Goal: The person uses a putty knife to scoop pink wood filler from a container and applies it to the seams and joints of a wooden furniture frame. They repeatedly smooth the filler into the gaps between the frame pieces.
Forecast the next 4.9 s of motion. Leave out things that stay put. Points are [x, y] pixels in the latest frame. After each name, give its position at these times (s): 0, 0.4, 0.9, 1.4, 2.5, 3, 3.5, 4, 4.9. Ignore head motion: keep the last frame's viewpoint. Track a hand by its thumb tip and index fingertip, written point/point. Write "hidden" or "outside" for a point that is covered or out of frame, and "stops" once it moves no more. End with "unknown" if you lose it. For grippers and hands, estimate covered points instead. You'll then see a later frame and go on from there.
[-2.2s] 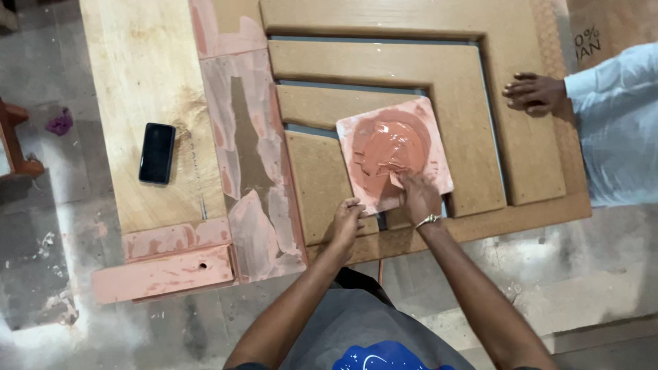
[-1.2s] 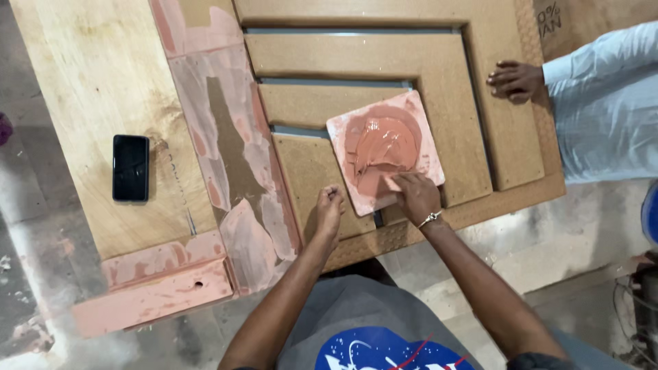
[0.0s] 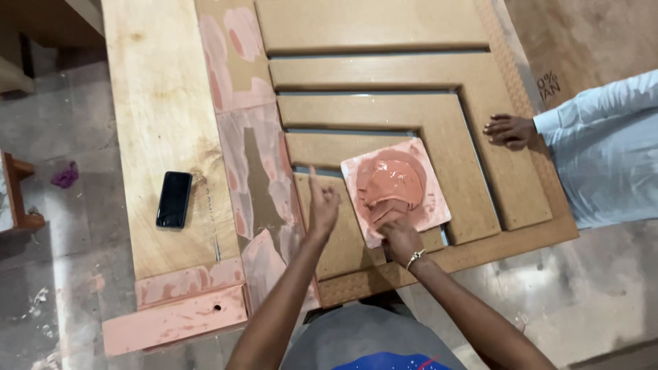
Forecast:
small flat metal putty scraper: [382, 227] [379, 226] [400, 211] [378, 221] [405, 197] [394, 219] [387, 229] [388, 221] [319, 127]
left hand: [336, 191]/[313, 170] [354, 206]/[351, 218] [355, 221]/[359, 232] [348, 224]/[351, 220] [197, 284]/outside [363, 238]/[350, 225] [357, 233]/[345, 222] [352, 232]/[342, 222] [270, 151]/[258, 141]
right hand: [386, 236]/[381, 226] [382, 230]/[382, 227] [403, 220]/[398, 210] [379, 228]/[383, 223] [407, 199]/[402, 197] [398, 230]/[390, 218] [388, 234]/[386, 228] [393, 233]/[387, 221] [331, 130]/[320, 126]

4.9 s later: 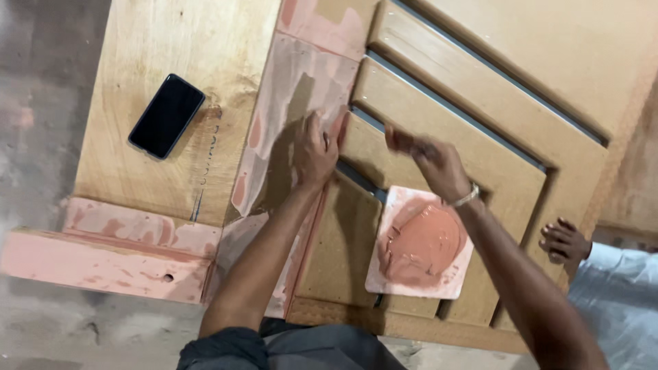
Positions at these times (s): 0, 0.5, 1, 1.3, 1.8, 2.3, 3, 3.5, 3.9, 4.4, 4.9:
small flat metal putty scraper: [403, 142] [361, 80] [354, 86] [360, 87] [361, 84] [445, 245] [421, 287] [295, 136] [297, 125] [325, 129] [310, 139]
left hand: [328, 132]/[320, 112] [316, 106]/[306, 76] [324, 105]/[312, 77] [324, 107]/[314, 77] [325, 109]/[312, 78] [334, 108]/[320, 81] [357, 268]/[356, 264] [282, 141]/[286, 139] [283, 112]/[293, 109] [315, 109]/[332, 105] [297, 121]/[312, 114]
right hand: [415, 156]/[404, 141] [376, 82]/[353, 77] [362, 67]/[349, 71] [366, 79]/[353, 83] [372, 67]/[365, 81] [458, 255]/[444, 235] [417, 300]/[417, 285] [369, 103]/[379, 85] [368, 68]/[371, 60] [351, 135]/[336, 109] [366, 87]/[370, 59]

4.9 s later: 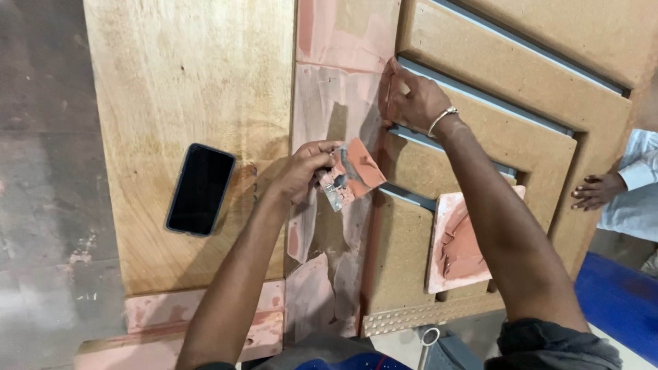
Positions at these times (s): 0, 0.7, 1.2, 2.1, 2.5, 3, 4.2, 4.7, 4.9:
small flat metal putty scraper: [351, 174] [347, 184] [349, 208] [303, 184] [306, 182] [364, 241] outside outside outside
left hand: [334, 159]/[344, 143] [331, 172]/[342, 160] [344, 189]/[361, 181] [290, 170]/[305, 158] [291, 171]/[304, 157] [366, 216]/[379, 212] outside outside outside
right hand: [395, 99]/[393, 63] [421, 171]/[393, 137] [400, 254]/[388, 218] [358, 142]/[384, 123] [350, 171]/[360, 133] [532, 282]/[547, 266] outside outside outside

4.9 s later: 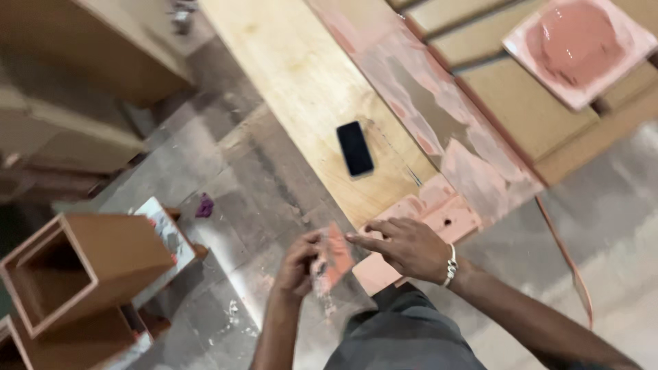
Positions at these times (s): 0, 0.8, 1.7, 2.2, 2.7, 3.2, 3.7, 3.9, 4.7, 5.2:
small flat metal putty scraper: [330, 258] [247, 134] [326, 14] outside outside [321, 9] [322, 14] [320, 14] [315, 5] [319, 32]
left hand: [320, 249]/[335, 233] [241, 115]/[262, 113] [325, 1]/[338, 10] outside outside outside/[335, 7] [327, 1]/[336, 13] [323, 1]/[332, 12] outside/[329, 3] [320, 19]/[330, 28]
right hand: [382, 252]/[348, 230] [306, 155]/[319, 129] [393, 39]/[418, 33] [395, 44]/[417, 36] [384, 40]/[401, 30] [423, 76]/[441, 72] [421, 77]/[440, 72] [416, 72]/[433, 68] [416, 83]/[435, 78] [430, 86]/[445, 86]

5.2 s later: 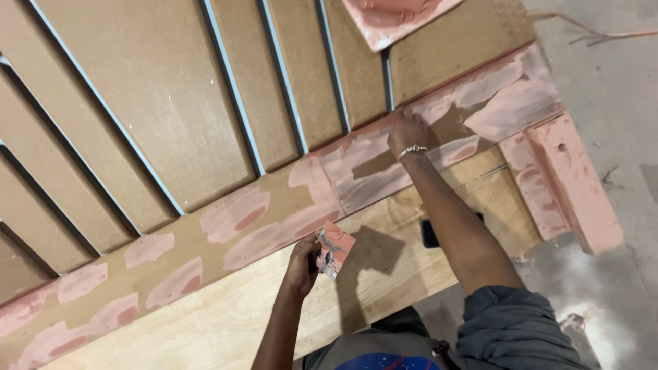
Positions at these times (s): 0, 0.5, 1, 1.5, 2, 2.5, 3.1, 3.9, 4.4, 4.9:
small flat metal putty scraper: [333, 250] [342, 276] [339, 358] outside outside outside [396, 277] outside [415, 15] outside
left hand: [318, 246]/[328, 235] [327, 264]/[346, 249] [323, 344]/[343, 335] [316, 367]/[334, 353] outside outside [374, 274]/[390, 246] [385, 67]/[373, 53] [387, 53]/[373, 35] [387, 54]/[373, 34]
right hand: [396, 129]/[399, 113] [394, 266]/[352, 258] outside/[334, 368] outside outside outside [451, 306]/[438, 269] [444, 4]/[439, 1] [416, 21]/[409, 12] [408, 14]/[403, 1]

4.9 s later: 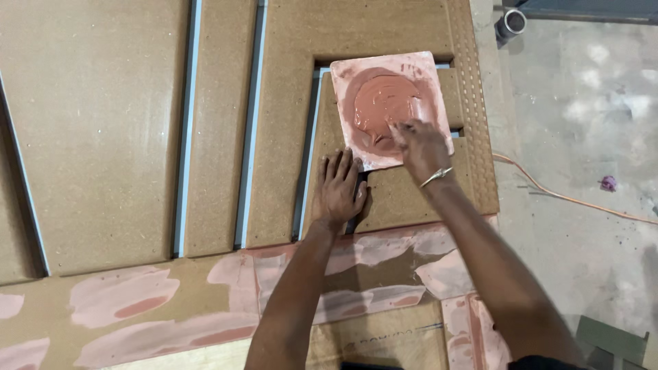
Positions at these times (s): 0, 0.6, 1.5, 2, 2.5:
small flat metal putty scraper: [401, 135] [387, 149] [381, 154] [382, 165] [401, 185]
left hand: [363, 181]/[356, 156] [361, 185]/[352, 158] [359, 186]/[349, 157] [358, 181]/[348, 151] [345, 293]/[334, 270]
right hand: [396, 150]/[394, 135] [387, 159]/[382, 147] [382, 164]/[380, 150] [386, 179]/[384, 159] [412, 184]/[416, 186]

